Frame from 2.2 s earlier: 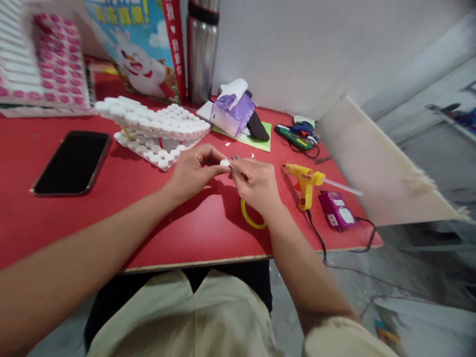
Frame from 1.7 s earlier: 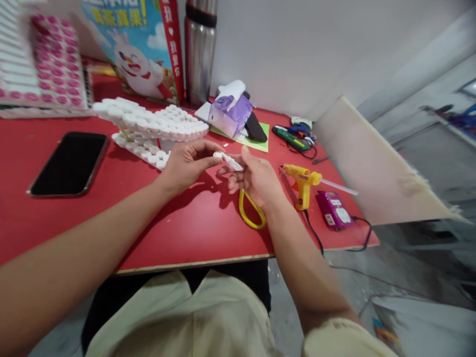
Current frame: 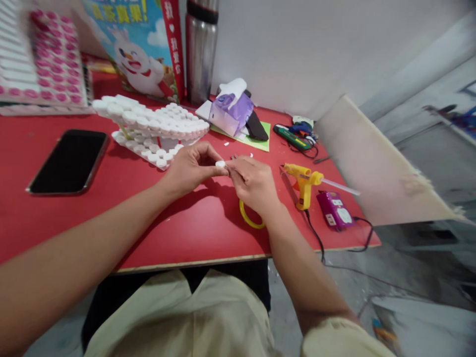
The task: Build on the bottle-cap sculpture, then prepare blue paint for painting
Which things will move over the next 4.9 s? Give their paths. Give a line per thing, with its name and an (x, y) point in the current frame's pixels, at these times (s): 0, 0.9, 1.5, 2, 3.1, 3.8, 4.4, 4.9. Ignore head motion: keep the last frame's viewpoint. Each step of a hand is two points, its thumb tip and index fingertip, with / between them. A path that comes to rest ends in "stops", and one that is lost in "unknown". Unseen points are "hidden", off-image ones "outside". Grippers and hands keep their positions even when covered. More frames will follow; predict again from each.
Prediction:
small white rolled paper strip: (221, 165) (226, 160) (226, 154) (227, 160) (225, 161) stops
left hand: (233, 173)/(218, 165) (232, 163)/(233, 161) (228, 157)/(228, 155) (229, 162)/(232, 160) (233, 165)/(227, 163) (230, 165)/(225, 164) (229, 164)/(226, 164) (230, 167)/(224, 168)
right hand: (230, 167)/(221, 173) (229, 161)/(224, 169) (243, 141)/(228, 157) (232, 159)/(229, 159) (229, 164)/(228, 170) (228, 166)/(226, 172) (225, 164)/(227, 172) (230, 167)/(226, 172)

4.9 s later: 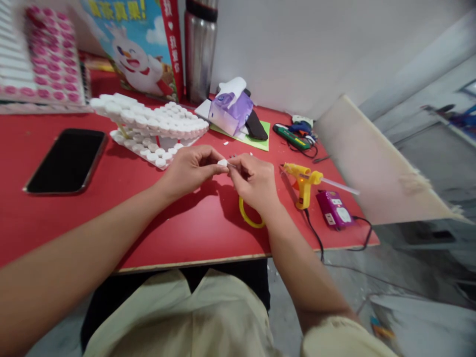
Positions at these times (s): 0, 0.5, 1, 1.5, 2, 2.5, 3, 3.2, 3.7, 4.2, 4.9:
small white rolled paper strip: (222, 164) (223, 163) (219, 154) (225, 169) (228, 169) (232, 169) (227, 165) (229, 166) (230, 163) (225, 161) (234, 168)
yellow hot glue gun: (304, 179) (304, 179) (304, 179) (304, 179) (304, 179) (304, 179) (304, 179) (304, 179) (304, 179) (304, 179) (296, 200)
left hand: (229, 167)/(223, 168) (231, 166)/(226, 163) (226, 158)/(221, 162) (229, 165)/(227, 173) (232, 166)/(228, 176) (236, 171)/(228, 172) (234, 162)/(228, 166) (234, 164)/(228, 167) (232, 163)/(224, 165) (228, 160)/(220, 169) (235, 169)/(227, 173)
right hand: (229, 166)/(226, 172) (225, 165)/(225, 174) (241, 148)/(236, 155) (228, 159)/(233, 164) (232, 159)/(235, 156) (236, 152)/(240, 160) (231, 160)/(236, 166) (231, 163)/(236, 169) (309, 199)/(307, 206) (295, 189)/(304, 198) (277, 208)/(268, 208)

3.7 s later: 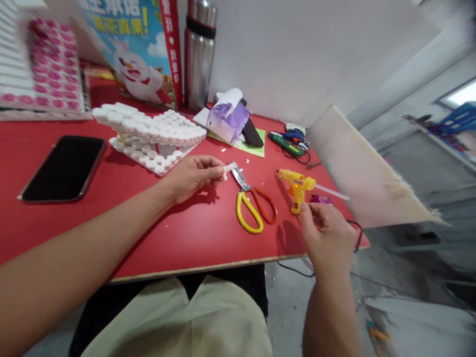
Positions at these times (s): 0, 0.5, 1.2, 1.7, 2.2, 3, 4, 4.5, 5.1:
small white rolled paper strip: (228, 170) (224, 168) (232, 175) (232, 178) (232, 179) (230, 174) (209, 148) (210, 150) (212, 152)
yellow hot glue gun: (297, 185) (299, 184) (291, 205) (268, 206) (273, 205) (271, 198) (257, 153) (246, 162) (248, 161)
left hand: (230, 171)/(222, 172) (226, 168)/(218, 176) (233, 176)/(225, 179) (235, 179)/(226, 182) (235, 181)/(226, 182) (234, 174)/(224, 178) (213, 145)/(204, 155) (213, 146)/(205, 157) (214, 149)/(207, 157)
right hand: (303, 204)/(301, 210) (289, 194)/(298, 202) (273, 213)/(264, 213) (253, 213)/(245, 210) (256, 210)/(251, 201) (255, 203)/(250, 196) (248, 158)/(242, 172) (237, 165)/(237, 183) (239, 162)/(240, 181)

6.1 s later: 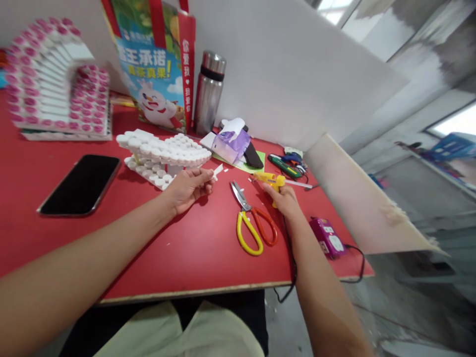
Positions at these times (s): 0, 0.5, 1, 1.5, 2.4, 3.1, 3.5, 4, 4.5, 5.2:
small white rolled paper strip: (216, 173) (219, 171) (228, 176) (237, 178) (236, 182) (233, 184) (234, 183) (233, 181) (229, 183) (224, 183)
left hand: (218, 172)/(211, 178) (220, 171)/(213, 179) (232, 176)/(222, 182) (241, 178)/(230, 183) (240, 184)/(230, 188) (238, 183)/(228, 188) (240, 183)/(230, 185) (238, 183)/(228, 181) (237, 191)/(225, 184) (235, 189)/(220, 182)
right hand: (263, 183)/(266, 194) (260, 189)/(275, 204) (236, 179)/(234, 177) (238, 178)/(239, 179) (240, 178)/(239, 182) (238, 181)/(239, 182) (237, 180)/(237, 182) (237, 181)/(234, 186) (239, 188)/(229, 187) (236, 196)/(224, 181)

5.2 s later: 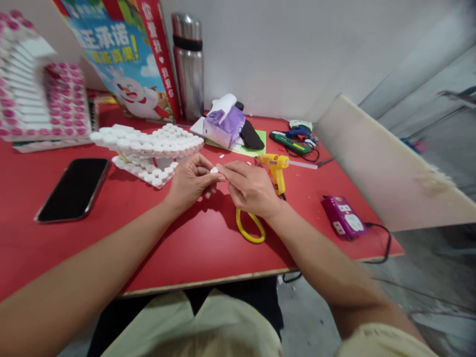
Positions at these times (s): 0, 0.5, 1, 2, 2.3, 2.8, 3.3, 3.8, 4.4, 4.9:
small white rolled paper strip: (214, 171) (214, 169) (216, 169) (221, 174) (220, 175) (222, 174) (224, 172) (224, 171) stops
left hand: (227, 176)/(210, 169) (226, 175)/(210, 170) (229, 174)/(210, 169) (220, 172)/(222, 175) (219, 173)/(221, 175) (221, 173)/(221, 174) (226, 173)/(223, 169) (228, 173)/(227, 168) (232, 173)/(227, 165) (232, 174)/(225, 164)
right hand: (230, 182)/(213, 168) (238, 179)/(214, 173) (240, 172)/(224, 175) (225, 173)/(221, 170) (227, 174)/(222, 173) (230, 175)/(226, 176) (230, 171)/(228, 169) (231, 173)/(223, 171) (230, 164)/(236, 169) (222, 170)/(230, 165)

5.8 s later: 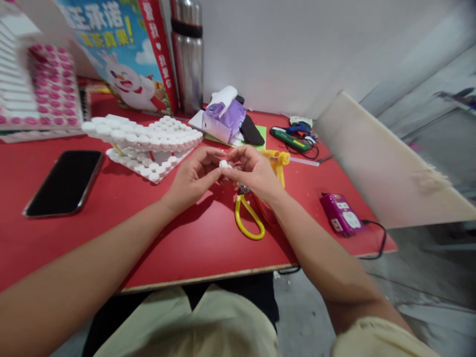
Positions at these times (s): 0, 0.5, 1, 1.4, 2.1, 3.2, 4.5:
small white rolled paper strip: (224, 166) (222, 165) (223, 171) (223, 170) (217, 161) (216, 156) (210, 154)
yellow hot glue gun: (278, 161) (278, 161) (278, 161) (278, 161) (278, 161) (278, 161) (244, 155)
left hand: (230, 173)/(226, 159) (218, 163)/(223, 166) (223, 166)/(225, 177) (224, 165)/(226, 175) (214, 158)/(216, 163) (215, 158)/(214, 155) (206, 153)/(207, 153)
right hand: (221, 171)/(231, 158) (230, 162)/(234, 155) (226, 166)/(229, 169) (229, 163)/(232, 164) (241, 150)/(246, 157) (277, 176)/(292, 183) (235, 159)/(238, 175)

